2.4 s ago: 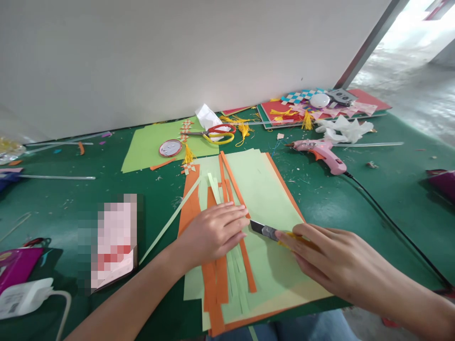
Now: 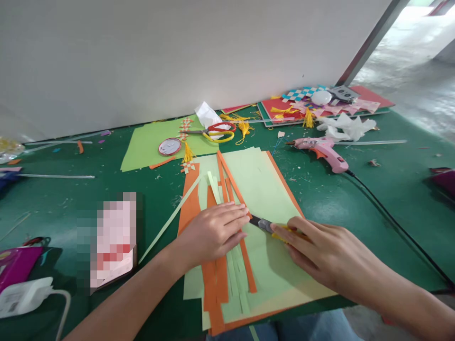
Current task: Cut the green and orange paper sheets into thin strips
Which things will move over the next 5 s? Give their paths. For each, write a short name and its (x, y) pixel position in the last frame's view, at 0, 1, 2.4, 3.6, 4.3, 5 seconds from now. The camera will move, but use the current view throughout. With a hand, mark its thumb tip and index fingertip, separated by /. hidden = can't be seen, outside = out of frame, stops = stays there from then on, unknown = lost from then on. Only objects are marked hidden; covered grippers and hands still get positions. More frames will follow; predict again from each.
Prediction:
yellow utility knife: (287, 234) (280, 217) (283, 225) (285, 228) (284, 226) (277, 210)
thin orange paper strip: (234, 186) (233, 184) (238, 191) (246, 206) stops
left hand: (247, 233)/(253, 220) (246, 235)/(252, 219) (245, 253)/(251, 223) (261, 255)/(259, 228) (246, 250)/(253, 222) (246, 252)/(252, 223)
right hand: (292, 242)/(275, 231) (280, 224)/(267, 212) (288, 233)/(272, 220) (291, 238)/(273, 223) (289, 236)/(271, 221) (277, 216)/(265, 207)

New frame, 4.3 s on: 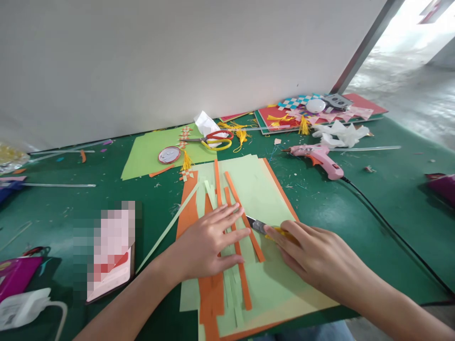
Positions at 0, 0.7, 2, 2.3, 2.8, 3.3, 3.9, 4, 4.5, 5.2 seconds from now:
yellow utility knife: (281, 234) (274, 218) (280, 233) (277, 226) (274, 219) (275, 221) (278, 229) (278, 228) (274, 219) (276, 222)
thin orange paper strip: (244, 216) (244, 216) (250, 230) (250, 232) (250, 231) (251, 234) (252, 241) (252, 241) (252, 242) (258, 251)
left hand: (244, 260)/(251, 230) (244, 261)/(249, 231) (250, 267)/(252, 228) (251, 269)/(252, 230) (250, 269)/(251, 230) (251, 264)/(249, 219) (248, 274)/(251, 224) (248, 274)/(251, 224) (249, 276)/(249, 225) (255, 285)/(253, 229)
right hand: (286, 244)/(269, 229) (274, 225)/(262, 215) (283, 241)/(266, 227) (280, 234)/(263, 220) (275, 225)/(262, 215) (276, 227)/(263, 216) (281, 236)/(266, 223) (282, 236)/(265, 223) (275, 226)/(261, 214) (276, 230)/(262, 216)

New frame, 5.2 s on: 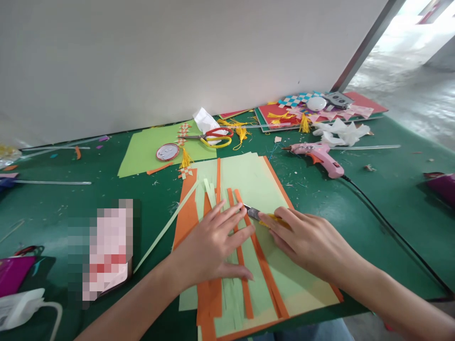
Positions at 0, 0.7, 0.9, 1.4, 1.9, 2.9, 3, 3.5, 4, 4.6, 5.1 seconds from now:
yellow utility knife: (276, 221) (278, 226) (278, 226) (275, 218) (273, 209) (282, 199) stops
thin orange paper strip: (258, 250) (258, 257) (258, 257) (258, 257) (258, 257) (258, 258) (258, 258) (252, 248) (252, 244) (251, 240) (243, 237)
left hand: (255, 284)/(253, 227) (252, 268)/(247, 219) (252, 267)/(247, 220) (252, 275)/(249, 221) (252, 275)/(248, 221) (252, 262)/(247, 219) (248, 246)/(247, 215) (229, 226)/(240, 222) (237, 232)/(244, 229) (220, 216)/(232, 209) (210, 203)/(212, 202)
right hand: (277, 229)/(262, 215) (282, 235)/(266, 221) (283, 233)/(266, 220) (277, 225)/(263, 213) (272, 216)/(260, 206) (275, 221)/(262, 208) (274, 248)/(258, 236) (254, 243)/(244, 225) (257, 248)/(246, 233) (255, 299)/(244, 271) (256, 294)/(243, 257)

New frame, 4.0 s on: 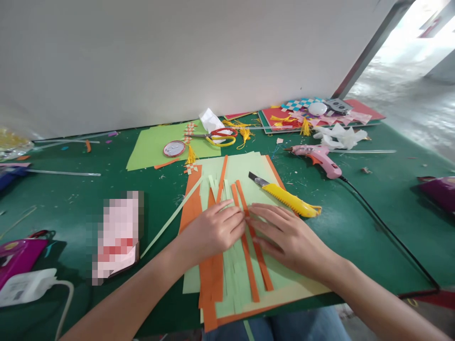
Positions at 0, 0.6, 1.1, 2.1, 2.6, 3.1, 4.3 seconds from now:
thin orange paper strip: (253, 235) (252, 231) (245, 229) stops
thin orange paper strip: (220, 191) (220, 191) (220, 193) (256, 177) (258, 201) (253, 214) (245, 200)
left hand: (239, 223)/(245, 222) (224, 207)/(235, 202) (215, 196)/(216, 195) (230, 204)/(229, 213) (251, 233)/(243, 237) (252, 238)/(245, 236) (252, 246)/(256, 238)
right hand: (258, 238)/(247, 224) (255, 283)/(245, 259) (255, 279)/(244, 246) (250, 249)/(243, 229) (260, 224)/(267, 239) (264, 230)/(261, 233) (282, 202)/(269, 189)

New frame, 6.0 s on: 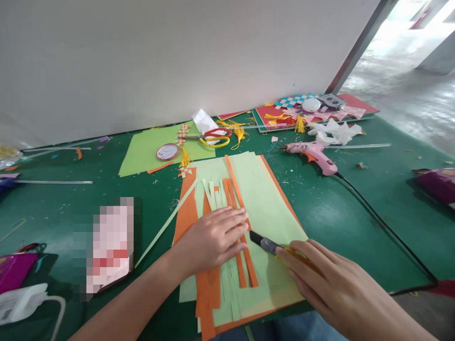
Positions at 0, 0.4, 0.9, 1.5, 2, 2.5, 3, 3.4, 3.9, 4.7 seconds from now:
yellow utility knife: (296, 257) (293, 257) (290, 250) (289, 244) (291, 242) (292, 227) (297, 233) (293, 226) (297, 231) (290, 224)
right hand: (303, 275)/(281, 264) (299, 275)/(279, 261) (293, 266)/(276, 254) (295, 263)/(276, 249) (296, 258)/(277, 243) (300, 241)/(279, 229) (309, 243)/(284, 239) (304, 233)/(278, 230) (312, 239)/(285, 236) (298, 233)/(277, 227)

